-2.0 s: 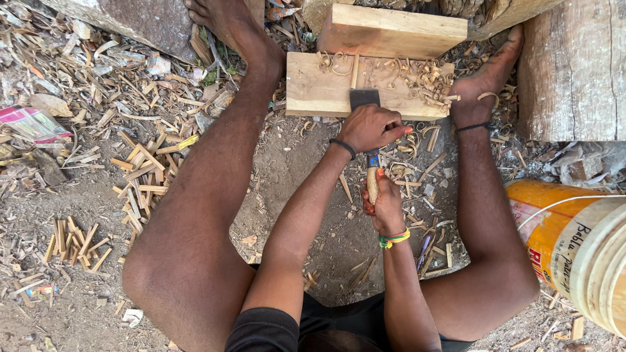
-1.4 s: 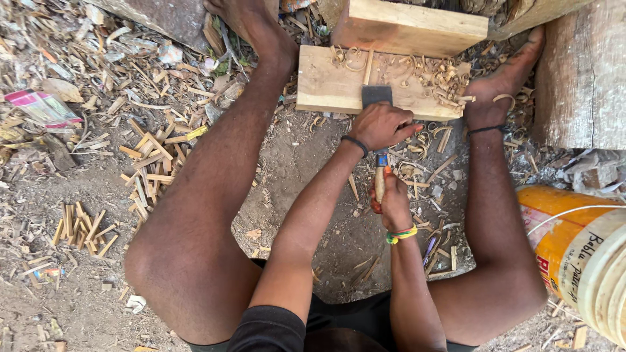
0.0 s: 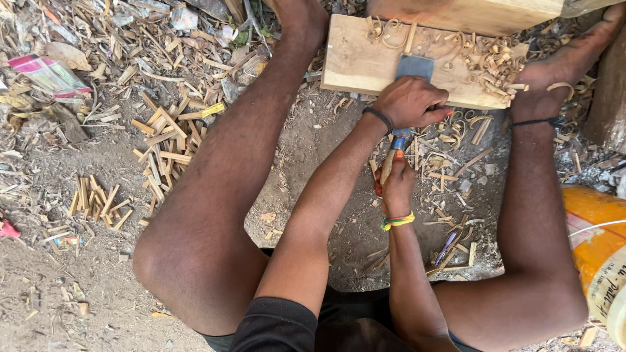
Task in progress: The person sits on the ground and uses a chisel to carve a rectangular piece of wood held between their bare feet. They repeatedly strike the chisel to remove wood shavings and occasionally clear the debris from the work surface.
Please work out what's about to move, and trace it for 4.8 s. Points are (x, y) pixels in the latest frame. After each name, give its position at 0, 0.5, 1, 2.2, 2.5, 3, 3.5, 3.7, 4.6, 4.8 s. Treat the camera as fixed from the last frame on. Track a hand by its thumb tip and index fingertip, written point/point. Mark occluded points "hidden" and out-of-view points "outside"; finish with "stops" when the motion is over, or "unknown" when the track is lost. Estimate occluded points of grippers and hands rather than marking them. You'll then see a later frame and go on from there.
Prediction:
wide-blade chisel with wooden handle: (401, 135) (411, 105) (438, 105) (437, 133) (434, 133) (413, 141) (407, 140) (404, 139) (405, 111) (410, 100)
left hand: (453, 112)/(432, 108) (463, 84)/(448, 80) (404, 84)/(397, 62) (397, 77)/(402, 56) (396, 79)/(396, 43) (460, 134)/(465, 104) (454, 128)/(438, 119) (449, 127)/(436, 118) (456, 98)/(437, 88) (464, 84)/(446, 74)
right hand: (401, 156)/(384, 164) (413, 125)/(392, 140) (446, 135)/(417, 142) (443, 164)/(424, 170) (439, 162)/(421, 170) (421, 163)/(403, 171) (416, 160)/(398, 171) (409, 161)/(390, 173) (409, 131)/(388, 146) (412, 117)/(391, 132)

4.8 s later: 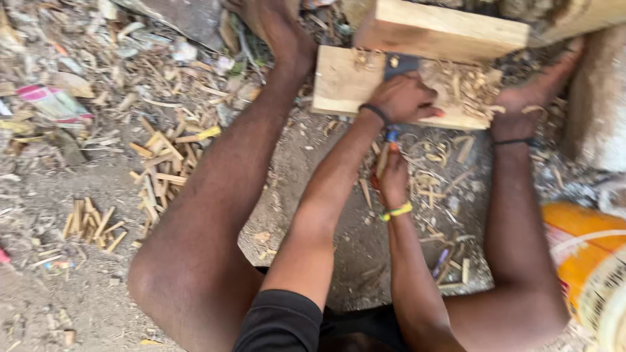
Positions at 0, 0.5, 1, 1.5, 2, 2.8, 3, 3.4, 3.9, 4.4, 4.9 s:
wide-blade chisel with wooden handle: (393, 128) (484, 143) (512, 199) (464, 190) (393, 131) (443, 143) (435, 147) (416, 157) (422, 157) stops
small wooden stick: (386, 75) (386, 75) (402, 91) (392, 65) (140, 6) (97, 164) (71, 201) (82, 255) (80, 268) stops
left hand: (441, 112)/(424, 104) (402, 124)/(395, 102) (385, 99)/(381, 92) (368, 71)/(373, 58) (127, 31)/(112, 24) (114, 161)/(107, 162) (91, 197)/(85, 199) (116, 234)/(104, 240) (164, 201)/(153, 202) (159, 197)/(152, 196) (171, 168)/(169, 168)
right hand: (397, 144)/(378, 159) (483, 171)/(454, 172) (503, 228)/(477, 225) (459, 216)/(443, 218) (382, 165)/(391, 163) (436, 157)/(459, 159) unknown

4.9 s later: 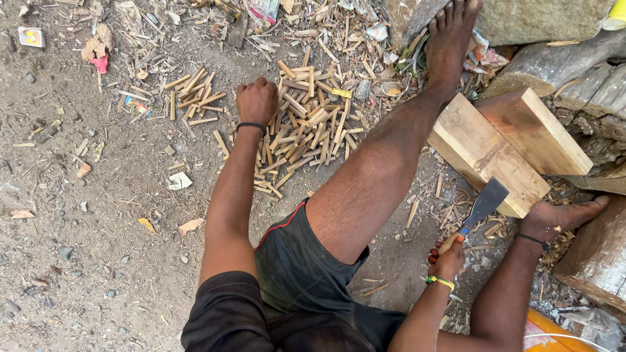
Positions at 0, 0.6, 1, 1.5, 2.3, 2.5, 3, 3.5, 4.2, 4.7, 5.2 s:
wide-blade chisel with wooden handle: (471, 221) (467, 219) (466, 217) (468, 218) (466, 222) (477, 222) (476, 222) (472, 222) (454, 218) (452, 213) (449, 211)
small wooden stick: hidden hidden (257, 82) (304, 36) (432, 108) (455, 121) (502, 147) (506, 145) (520, 152) stops
left hand: (276, 91)/(272, 90) (283, 102)/(273, 101) (279, 97)/(276, 93) (304, 45)/(293, 44) (488, 157)/(480, 142) (481, 160)/(470, 150) (479, 154)/(466, 147) (486, 153)/(466, 144) (488, 243)/(487, 227) (484, 230)/(477, 215) (478, 222)/(468, 210)
right hand: (548, 181)/(619, 188) (542, 180)/(617, 189) (540, 178)/(615, 187) (549, 194)/outside (568, 216)/outside (576, 204)/outside (574, 209)/outside (567, 197)/outside (559, 209)/(622, 216) (565, 205)/outside (566, 201)/outside

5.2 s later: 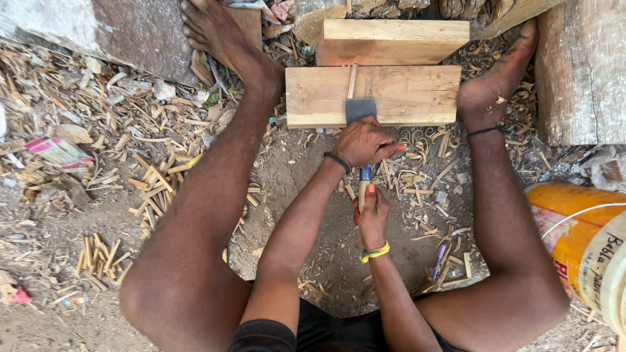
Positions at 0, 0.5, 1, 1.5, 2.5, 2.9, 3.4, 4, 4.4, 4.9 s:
wide-blade chisel with wooden handle: (365, 166) (363, 157) (368, 132) (379, 136) (405, 158) (400, 160) (375, 174) (367, 168) (365, 161) (367, 148)
left hand: (401, 151)/(389, 143) (401, 141)/(388, 137) (408, 110)/(398, 109) (405, 120)/(393, 116) (359, 107)/(346, 92) (358, 114)/(339, 87) (414, 164)/(399, 155) (402, 147)/(384, 146) (400, 146)/(385, 140) (398, 122)/(394, 117)
right hand: (465, 62)/(529, 21) (480, 54)/(525, 20) (465, 64)/(531, 27) (472, 70)/(534, 30) (465, 76)/(535, 35) (467, 73)/(535, 40) (463, 75)/(532, 41) (461, 73)/(532, 37) (455, 71)/(527, 33) (461, 79)/(517, 48)

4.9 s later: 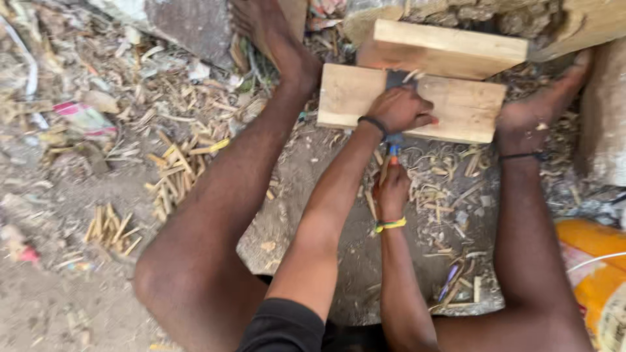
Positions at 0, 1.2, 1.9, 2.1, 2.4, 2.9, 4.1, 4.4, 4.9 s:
wide-blade chisel with wooden handle: (394, 139) (404, 155) (403, 152) (400, 154) (395, 153) (401, 153) (398, 139) (402, 125) (401, 123)
left hand: (433, 114)/(428, 109) (446, 139)/(431, 134) (443, 133)/(427, 130) (440, 134)/(428, 129) (437, 135)/(421, 132) (439, 129)/(425, 126) (439, 118)/(426, 113) (444, 99)/(429, 96) (442, 116)/(430, 112)
right hand: (505, 77)/(574, 49) (498, 68)/(592, 34) (501, 66)/(594, 32) (507, 66)/(596, 32) (527, 55)/(595, 30) (530, 63)/(592, 37) (504, 70)/(586, 36) (502, 70)/(581, 36) (513, 64)/(594, 32)

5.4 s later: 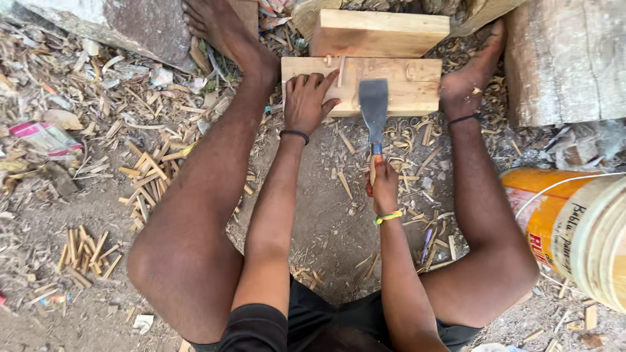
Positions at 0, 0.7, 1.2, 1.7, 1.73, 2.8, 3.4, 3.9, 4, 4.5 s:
wide-blade chisel with wooden handle: (376, 139) (377, 145) (362, 149) (356, 147) (355, 147) (353, 131) (351, 122) (393, 142) (389, 140) (382, 138)
left hand: (338, 101)/(335, 71) (335, 92)/(326, 79) (393, 133)/(392, 116) (386, 123)/(378, 118) (386, 123)/(379, 117) (377, 104)/(378, 98) (377, 89)/(377, 79) (345, 101)/(336, 79) (343, 100)/(335, 79) (341, 91)/(326, 70)
right hand: (439, 62)/(496, 27) (441, 62)/(493, 26) (441, 63)/(495, 23) (440, 59)/(493, 24) (440, 59)/(492, 24) (427, 58)/(484, 20) (430, 59)/(489, 25) (432, 60)/(497, 25) (435, 59)/(497, 23) (450, 61)/(500, 21)

